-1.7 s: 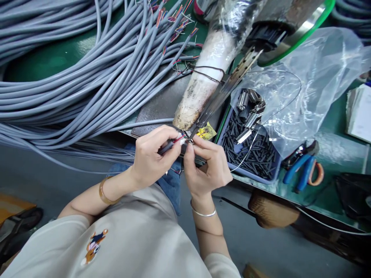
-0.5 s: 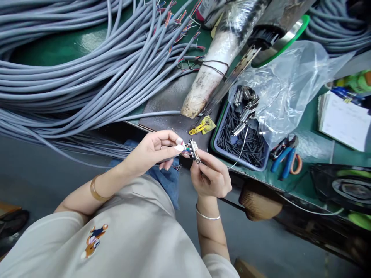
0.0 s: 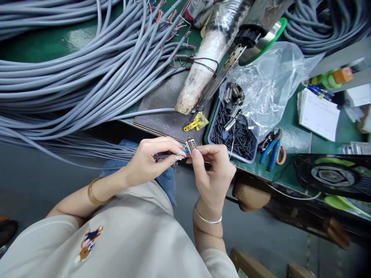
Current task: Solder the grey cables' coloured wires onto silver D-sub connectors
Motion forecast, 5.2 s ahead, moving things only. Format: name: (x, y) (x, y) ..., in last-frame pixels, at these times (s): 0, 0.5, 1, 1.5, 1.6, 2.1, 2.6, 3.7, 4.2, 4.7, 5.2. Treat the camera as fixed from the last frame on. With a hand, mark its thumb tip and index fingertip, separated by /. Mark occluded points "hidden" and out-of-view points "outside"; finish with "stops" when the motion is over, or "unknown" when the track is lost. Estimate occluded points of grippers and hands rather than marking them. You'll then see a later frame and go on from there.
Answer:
thin silver solder wire: (232, 147) (236, 138) (228, 141) (229, 144) (229, 143) (229, 144) (235, 139) (230, 144) stops
left hand: (181, 157)/(185, 159) (189, 153)/(181, 151) (187, 151)/(175, 146) (185, 153)/(175, 145) (184, 152)/(175, 144) (182, 152)/(174, 145) (174, 152)/(176, 156) (177, 154)/(181, 149) (183, 156)/(177, 150) (185, 152)/(174, 152) (186, 153)/(174, 153)
right hand: (193, 152)/(196, 155) (201, 148)/(204, 150) (190, 152)/(196, 156) (192, 145)/(198, 153) (192, 145)/(197, 152) (191, 146)/(196, 153) (206, 150)/(208, 156) (192, 150)/(196, 155) (187, 153)/(191, 159) (187, 148)/(192, 155) (186, 149)/(191, 155)

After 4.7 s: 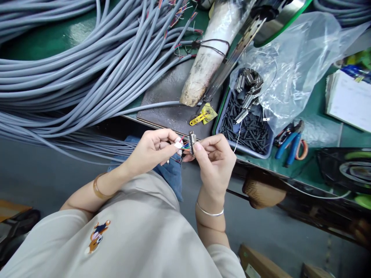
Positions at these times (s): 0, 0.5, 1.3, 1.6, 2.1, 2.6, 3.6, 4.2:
grey cable with silver D-sub connector: (188, 144) (188, 144) (191, 146) (191, 142) (191, 142) (188, 131) (192, 116) (191, 119)
thin silver solder wire: (238, 138) (239, 139) (240, 135) (251, 138) (258, 145) (252, 140) (250, 124) (247, 127)
left hand: (190, 147)/(179, 148) (191, 149)/(179, 148) (185, 150)/(184, 152) (186, 146)/(181, 143) (190, 145)/(181, 142) (192, 133)/(177, 133) (193, 119)/(183, 121) (191, 122)/(182, 124)
right hand: (193, 143)/(198, 150) (192, 144)/(197, 151) (199, 142)/(204, 149) (206, 140)/(209, 144) (206, 145)/(204, 145) (199, 144)/(202, 143) (196, 127)/(198, 129) (195, 129)/(198, 134)

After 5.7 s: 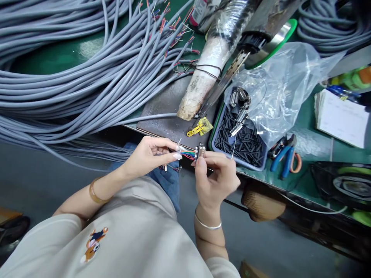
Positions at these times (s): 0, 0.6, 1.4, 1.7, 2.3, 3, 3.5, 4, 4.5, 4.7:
grey cable with silver D-sub connector: (192, 154) (182, 166) (187, 155) (187, 157) (180, 163) (186, 155) (183, 140) (185, 136) (187, 129) (188, 127)
thin silver solder wire: (234, 148) (252, 172) (241, 153) (237, 147) (241, 151) (233, 142) (242, 147) (234, 147) (236, 141) (239, 139)
small black heat-shrink sleeve: hidden hidden (237, 155) (199, 154) (184, 159) hidden hidden hidden hidden hidden
left hand: (183, 159)/(182, 157) (177, 169)/(178, 171) (190, 159)/(183, 156) (190, 162)/(183, 158) (186, 173)/(181, 155) (188, 164)/(180, 164) (184, 148)/(179, 147) (183, 140)/(181, 142) (181, 133)/(184, 136) (182, 132)/(185, 135)
right hand: (196, 158)/(199, 161) (186, 167)/(187, 171) (239, 149)/(237, 153) (202, 153)/(199, 159) (179, 160)/(184, 166) (194, 153)/(189, 149) (242, 167)/(260, 162) (193, 149)/(195, 150) (194, 141)/(196, 142) (195, 139)/(197, 138)

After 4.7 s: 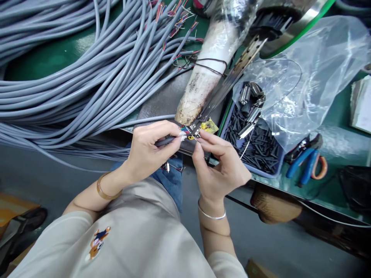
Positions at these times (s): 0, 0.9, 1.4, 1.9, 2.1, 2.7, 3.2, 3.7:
grey cable with silver D-sub connector: (186, 132) (186, 134) (185, 140) (184, 137) (186, 136) (185, 137) (186, 133) (186, 132)
thin silver solder wire: (246, 148) (243, 147) (241, 148) (244, 146) (240, 152) (223, 153) (236, 144) (235, 140)
left hand: (180, 137)/(183, 141) (184, 137)/(180, 141) (192, 140)/(179, 143) (182, 143)/(178, 144) (181, 142)/(179, 144) (180, 142)/(178, 144) (183, 137)/(181, 138) (188, 136)/(180, 136)
right hand: (195, 145)/(196, 145) (192, 143)/(195, 147) (193, 143)/(195, 148) (225, 158)/(249, 149) (200, 150)/(201, 144) (211, 161)/(223, 148) (194, 145)/(194, 148) (192, 144)/(193, 147)

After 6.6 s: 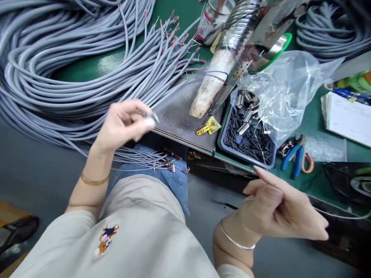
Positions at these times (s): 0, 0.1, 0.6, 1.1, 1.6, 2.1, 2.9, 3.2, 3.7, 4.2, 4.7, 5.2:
grey cable with stripped coloured wires: (151, 114) (182, 187) (192, 143) (198, 149) (194, 144) (193, 145) (191, 143) (191, 144) (190, 144) (192, 145) stops
thin silver solder wire: hidden (265, 155) (242, 133) (242, 138) (237, 132) (231, 134) (229, 130) (228, 132) (228, 131) (227, 132) (229, 133) (230, 132)
left hand: (155, 121)/(152, 120) (173, 182)/(176, 175) (194, 147)/(193, 144) (204, 154)/(199, 154) (203, 146)/(193, 149) (198, 149)/(192, 149) (197, 148)/(190, 146) (195, 148)/(189, 145) (194, 147)/(189, 147) (194, 147)/(189, 147) (195, 148)/(191, 150) (196, 150)/(193, 151)

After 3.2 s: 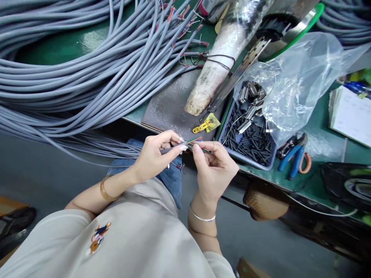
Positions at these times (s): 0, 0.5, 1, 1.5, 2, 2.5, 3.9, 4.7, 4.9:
left hand: (188, 149)/(182, 146) (187, 149)/(182, 148) (187, 148)/(182, 147) (188, 150)/(184, 151) (189, 151)/(186, 153) (187, 150)/(186, 152) (197, 152)/(186, 151) (194, 154)/(183, 151) (190, 152)/(183, 152)

